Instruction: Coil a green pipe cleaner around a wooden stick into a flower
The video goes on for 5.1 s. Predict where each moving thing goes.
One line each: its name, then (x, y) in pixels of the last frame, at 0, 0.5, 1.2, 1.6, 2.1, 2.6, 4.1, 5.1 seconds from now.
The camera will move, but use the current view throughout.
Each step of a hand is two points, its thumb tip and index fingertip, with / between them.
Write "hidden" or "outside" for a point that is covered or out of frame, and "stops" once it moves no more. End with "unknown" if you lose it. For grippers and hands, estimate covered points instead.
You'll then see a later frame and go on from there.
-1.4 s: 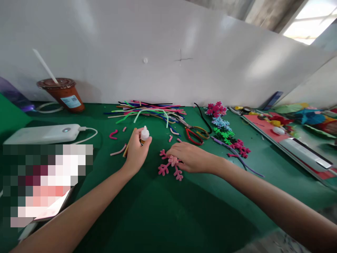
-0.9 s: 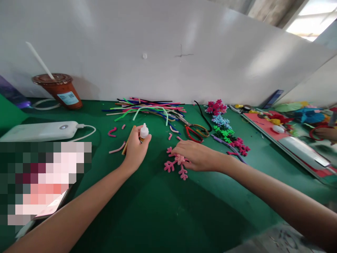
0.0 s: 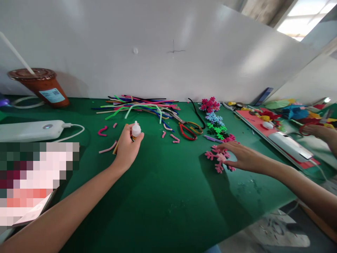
small white glue bottle: (136, 130) (136, 130) (136, 131) (136, 130) (134, 131) (139, 133) (89, 125) (88, 125)
lavender pipe cleaner: (214, 140) (214, 140) (214, 140) (214, 140) (215, 140) (250, 147) hidden (179, 115)
bundle of multicolored pipe cleaners: (140, 108) (140, 108) (140, 108) (140, 108) (140, 108) (140, 108) (145, 84) (149, 154)
left hand: (143, 134)/(139, 126) (143, 134)/(139, 126) (143, 134)/(139, 126) (142, 134)/(139, 126) (142, 133)/(137, 125) (145, 136)/(144, 129) (94, 128)/(80, 106) (152, 136)/(159, 138)
right hand: (225, 158)/(215, 150) (223, 160)/(216, 153) (224, 160)/(220, 158) (223, 160)/(220, 161) (217, 139)/(213, 139) (228, 127)/(231, 127) (139, 87)/(139, 82) (143, 146)/(142, 136)

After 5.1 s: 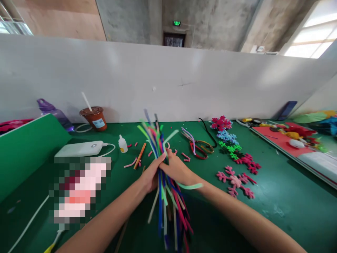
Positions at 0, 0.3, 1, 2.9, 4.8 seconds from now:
bundle of multicolored pipe cleaners: (163, 170) (160, 173) (148, 160) (107, 142) (132, 145)
wooden stick: (140, 156) (140, 156) hidden (172, 149) hidden
left hand: (166, 155)/(172, 156) (166, 160)/(167, 157) (158, 151)/(159, 150) (120, 137)/(122, 139) (147, 138)/(147, 136)
right hand: (159, 163)/(158, 155) (174, 151)/(173, 149) (166, 145)/(162, 144) (176, 152)/(176, 154) unknown

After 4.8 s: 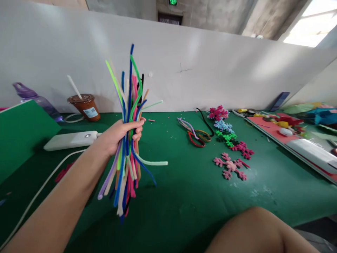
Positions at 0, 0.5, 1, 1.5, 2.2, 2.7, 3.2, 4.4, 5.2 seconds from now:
bundle of multicolored pipe cleaners: (129, 131) (147, 152) (150, 153) (147, 152) (148, 152) (150, 152) (148, 152) (146, 152) (149, 153)
green pipe cleaner: hidden (143, 125) (150, 129) (149, 137) (152, 137) (155, 137) (150, 140) (153, 140) (158, 142)
dark blue pipe cleaner: hidden hidden (162, 163) (161, 150) (162, 143) (162, 139) (157, 129) stops
left hand: (146, 124)/(145, 122) (157, 138)/(157, 137) (157, 137)/(157, 134) (151, 137)/(158, 136) (157, 144)/(158, 136) (157, 145)/(162, 137) (153, 139)/(155, 133) (150, 139)/(155, 133) (157, 141)/(158, 134)

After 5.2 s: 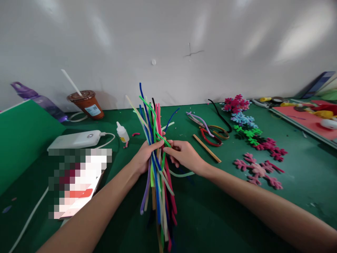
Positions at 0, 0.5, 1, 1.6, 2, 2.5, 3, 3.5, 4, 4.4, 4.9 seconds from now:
bundle of multicolored pipe cleaners: (156, 155) (155, 154) (153, 153) (164, 161) (162, 159) (155, 153) (149, 152) (159, 157) (162, 161) stops
green pipe cleaner: (165, 142) (171, 139) (203, 104) (183, 144) (191, 143) (218, 129) (200, 146) (201, 165) stops
green pipe cleaner: hidden hidden hidden (166, 116) (183, 122) (233, 92) (207, 149) (212, 163) stops
dark blue pipe cleaner: (166, 128) (164, 125) (162, 123) (163, 123) (164, 124) (165, 124) (153, 127) (172, 129) (180, 135) (203, 120) (182, 158)
dark blue pipe cleaner: hidden hidden hidden hidden hidden hidden (135, 125) (153, 131) (158, 134) stops
left hand: (165, 141)/(165, 132) (161, 139)/(164, 138) (162, 139)/(161, 135) (177, 150)/(174, 145) (172, 144)/(171, 145) (163, 141)/(163, 135) (152, 143)/(151, 132) (166, 151)/(170, 139) (168, 157)/(172, 147) (168, 158)/(173, 147) (169, 157)/(176, 145)
right hand: (164, 148)/(172, 156) (171, 144)/(177, 150) (204, 107)/(202, 114) (169, 139)/(172, 144) (175, 127)/(184, 135) (202, 110)/(208, 118) (186, 139)/(191, 144) (177, 132)/(177, 135) (181, 125)/(184, 132) (229, 89)/(225, 101) (187, 121)/(184, 123)

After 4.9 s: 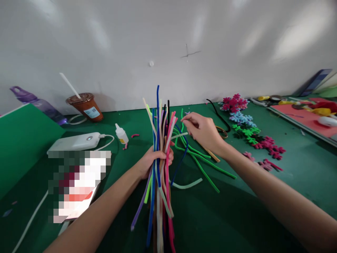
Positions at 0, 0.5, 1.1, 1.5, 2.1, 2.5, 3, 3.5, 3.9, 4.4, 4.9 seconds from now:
dark blue pipe cleaner: (158, 137) (161, 140) (206, 101) (189, 159) stops
bright blue pipe cleaner: (153, 190) (158, 192) (155, 181) (157, 185) (167, 174) (170, 146) (219, 135) (199, 155) (199, 155) (199, 155) (192, 148)
left hand: (168, 157)/(174, 146) (178, 161)/(173, 161) (172, 151)/(177, 142) (176, 151)/(177, 145) (183, 157)/(176, 158) (181, 159)/(178, 152) (178, 153)/(176, 145) (178, 152)/(177, 145) (178, 153)/(177, 145) (176, 152)/(176, 144) (172, 149)/(174, 140)
right hand: (185, 122)/(182, 124) (163, 144)/(164, 147) (201, 109)/(205, 114) (188, 127)/(188, 132) (166, 141)/(169, 144) (179, 122)/(183, 125) (216, 98)/(218, 103) (190, 120)/(188, 122) (185, 124)/(185, 127) (187, 128)/(187, 132) (185, 140)/(192, 143)

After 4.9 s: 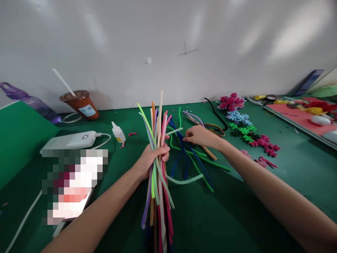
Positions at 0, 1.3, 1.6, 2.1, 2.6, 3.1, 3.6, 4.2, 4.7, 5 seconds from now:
bundle of multicolored pipe cleaners: (157, 157) (165, 166) (164, 166) (164, 164) (162, 162) (167, 167) (167, 167) (153, 154) (134, 126) (155, 60)
bright blue pipe cleaner: (190, 146) (194, 153) stops
pale green pipe cleaner: hidden (175, 140) (184, 131) (203, 114) (207, 167) stops
mint green pipe cleaner: hidden (160, 138) (159, 138) (159, 138) (161, 139) (164, 141) (158, 131) (196, 122) (182, 128) (179, 147)
left hand: (170, 147)/(172, 139) (182, 160)/(174, 157) (181, 159)/(176, 157) (180, 158)/(176, 159) (179, 153)/(178, 144) (178, 158)/(176, 156) (178, 157)/(176, 150) (167, 143)/(162, 142) (154, 115)/(149, 110) (172, 67)/(174, 48)
right hand: (183, 139)/(190, 142) (178, 122)/(181, 136) (199, 103)/(193, 114) (220, 87)/(214, 101) (189, 121)/(193, 128) (163, 143)/(166, 147) (162, 143)/(164, 149) (194, 114)/(198, 119) (183, 131)/(182, 136) (178, 150)/(179, 154)

